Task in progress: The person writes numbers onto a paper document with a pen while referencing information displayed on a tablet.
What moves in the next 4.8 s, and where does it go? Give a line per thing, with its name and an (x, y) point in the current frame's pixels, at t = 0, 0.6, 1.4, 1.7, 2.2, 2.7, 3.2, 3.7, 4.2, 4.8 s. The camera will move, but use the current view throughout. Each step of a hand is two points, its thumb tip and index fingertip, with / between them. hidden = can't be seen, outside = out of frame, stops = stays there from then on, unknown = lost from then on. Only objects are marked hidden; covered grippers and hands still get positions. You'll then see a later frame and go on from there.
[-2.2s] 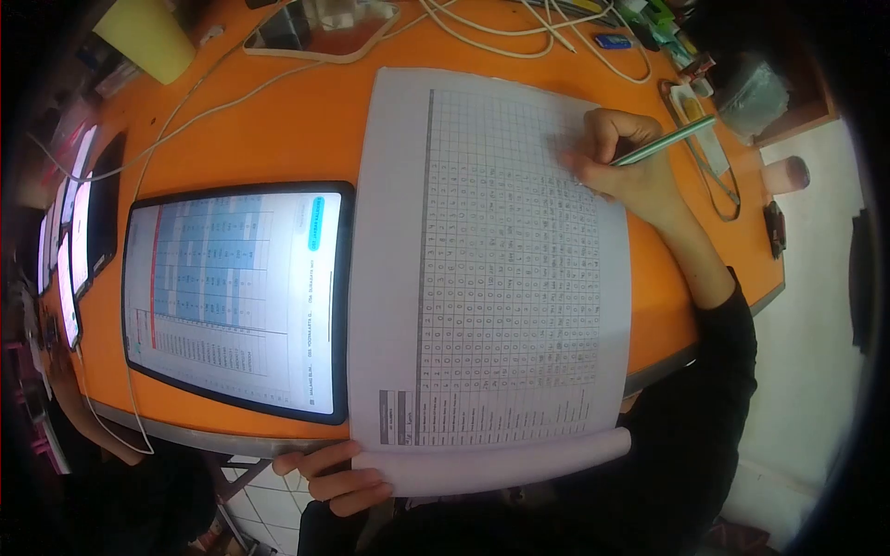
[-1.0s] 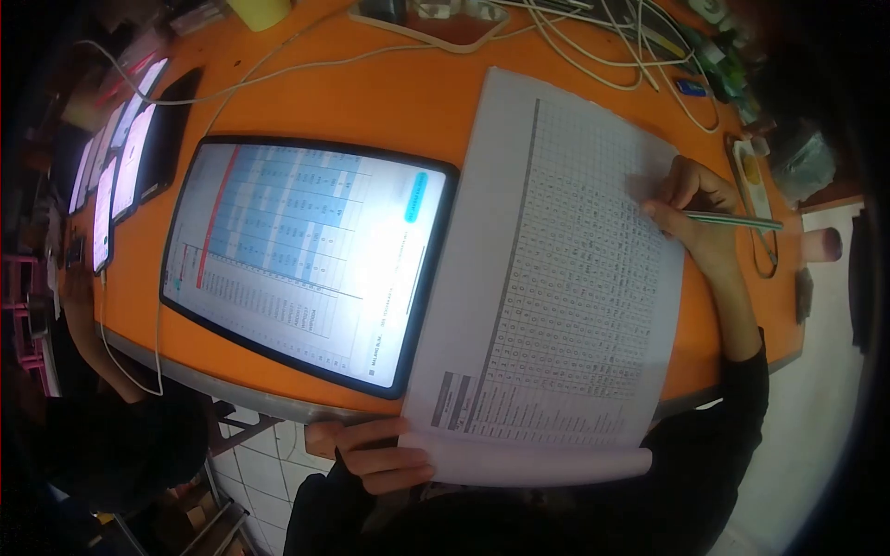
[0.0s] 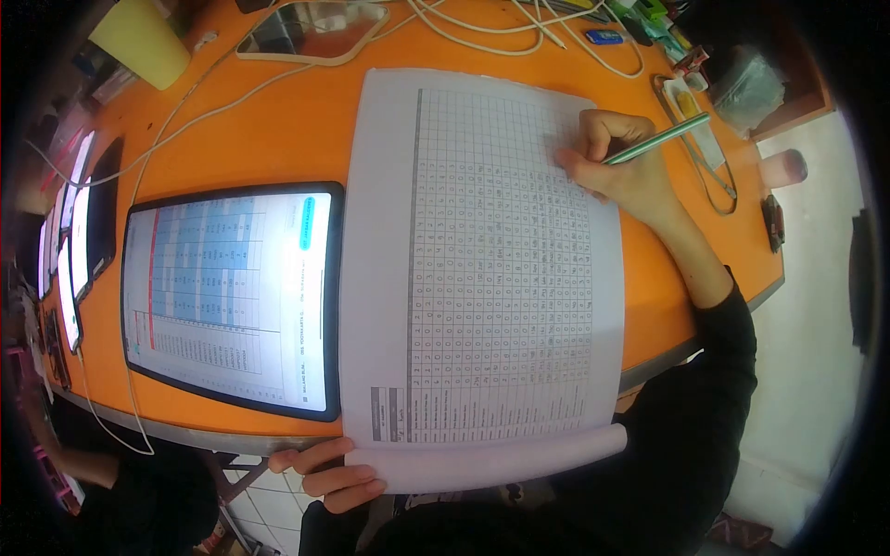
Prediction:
left hand: (415, 484)/(373, 483) (413, 496)/(374, 485) (413, 478)/(369, 485) (412, 479)/(372, 483) (410, 502)/(374, 486) (414, 499)/(374, 485) (409, 504)/(377, 486) (400, 510)/(376, 490) (411, 484)/(375, 483) (407, 493)/(373, 483)
right hand: (564, 161)/(611, 166) (563, 154)/(610, 165) (572, 160)/(619, 164) (570, 162)/(616, 167) (575, 162)/(622, 164) (579, 158)/(624, 163) (576, 160)/(623, 164) (570, 153)/(615, 155) (573, 153)/(618, 154) (580, 149)/(620, 150)

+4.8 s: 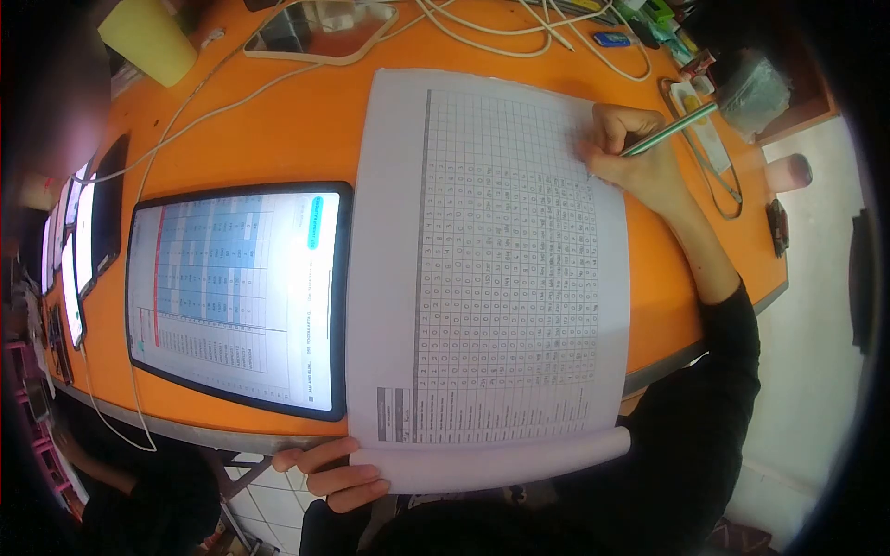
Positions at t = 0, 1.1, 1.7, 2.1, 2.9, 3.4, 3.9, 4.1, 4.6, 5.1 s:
green and white striped pen: (659, 136) (655, 139) (653, 139) (649, 135) (648, 132) (642, 148) (644, 135) stops
left hand: (410, 494)/(377, 484) (414, 475)/(375, 482) (416, 496)/(375, 483) (417, 490)/(377, 484) (415, 500)/(378, 485) (411, 503)/(376, 489) (406, 489)/(379, 481) (409, 487)/(377, 483) (407, 496)/(376, 486) (413, 499)/(380, 485)
right hand: (587, 152)/(627, 154) (575, 149)/(620, 154) (571, 150)/(617, 157) (569, 154)/(614, 157) (566, 149)/(612, 155) (550, 153)/(596, 154) (559, 149)/(607, 158) (563, 146)/(610, 154) (560, 151)/(607, 159) (556, 148)/(603, 154)

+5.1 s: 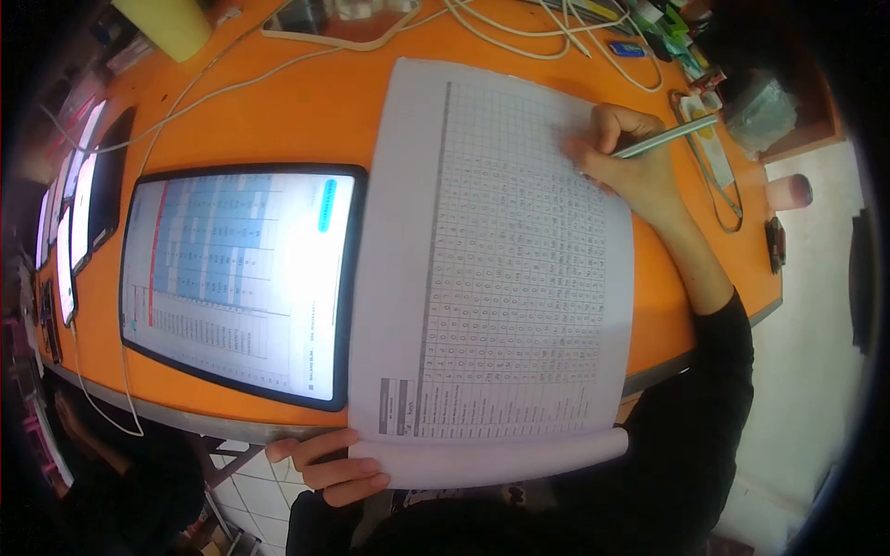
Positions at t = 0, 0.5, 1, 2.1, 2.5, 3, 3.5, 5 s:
left hand: (412, 494)/(378, 480) (410, 478)/(376, 478) (386, 472)/(375, 471) (272, 422)/(200, 298) (406, 543)/(374, 483) (432, 490)/(408, 460) stops
right hand: (572, 149)/(617, 158) (569, 146)/(613, 154) (571, 140)/(610, 149) (570, 138)/(605, 148) (562, 144)/(610, 144) (561, 148)/(611, 152) (561, 145)/(609, 153) (549, 147)/(601, 150)

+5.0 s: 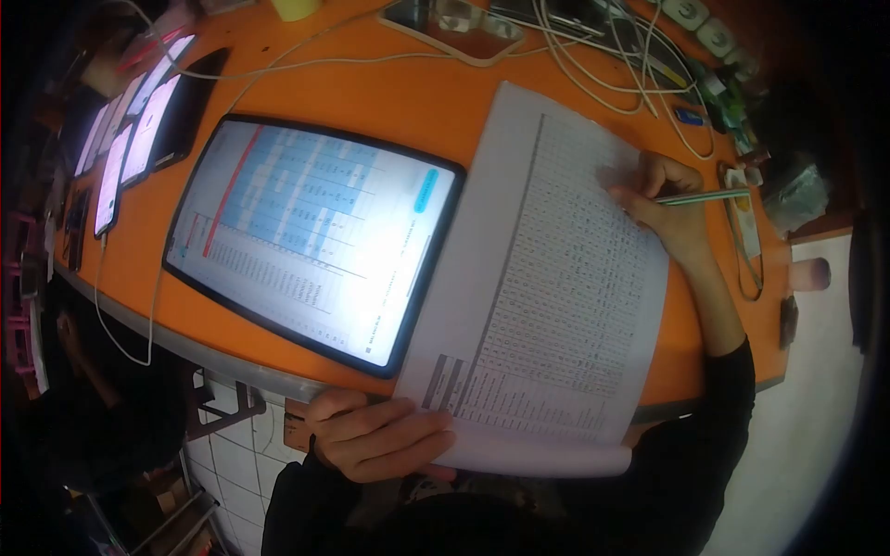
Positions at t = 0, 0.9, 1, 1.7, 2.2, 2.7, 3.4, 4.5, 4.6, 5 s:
green and white striped pen: (691, 197) (690, 188) (690, 188) (691, 190) (692, 190) (681, 193) (688, 187) (685, 185) (688, 183) (681, 180)

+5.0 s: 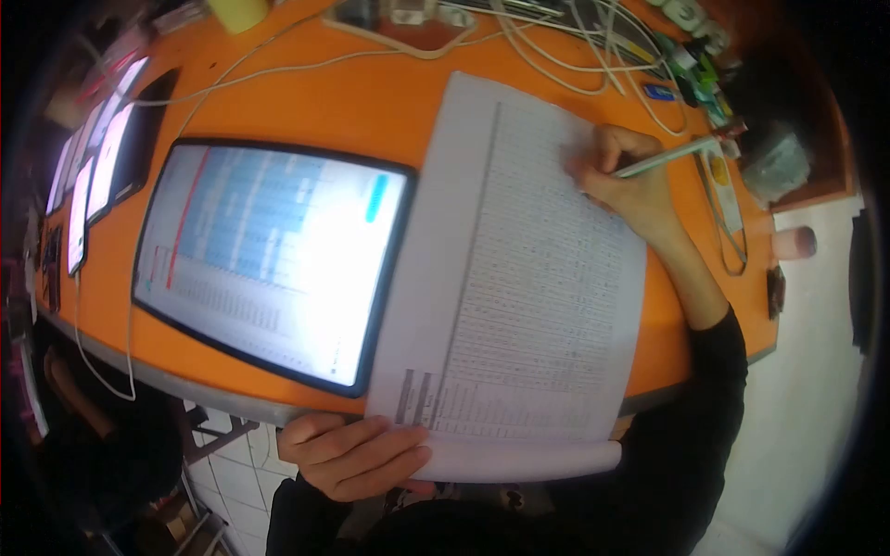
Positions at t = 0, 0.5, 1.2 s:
right hand: (577, 169)/(619, 179) (576, 153)/(612, 160) (567, 166)/(613, 172)

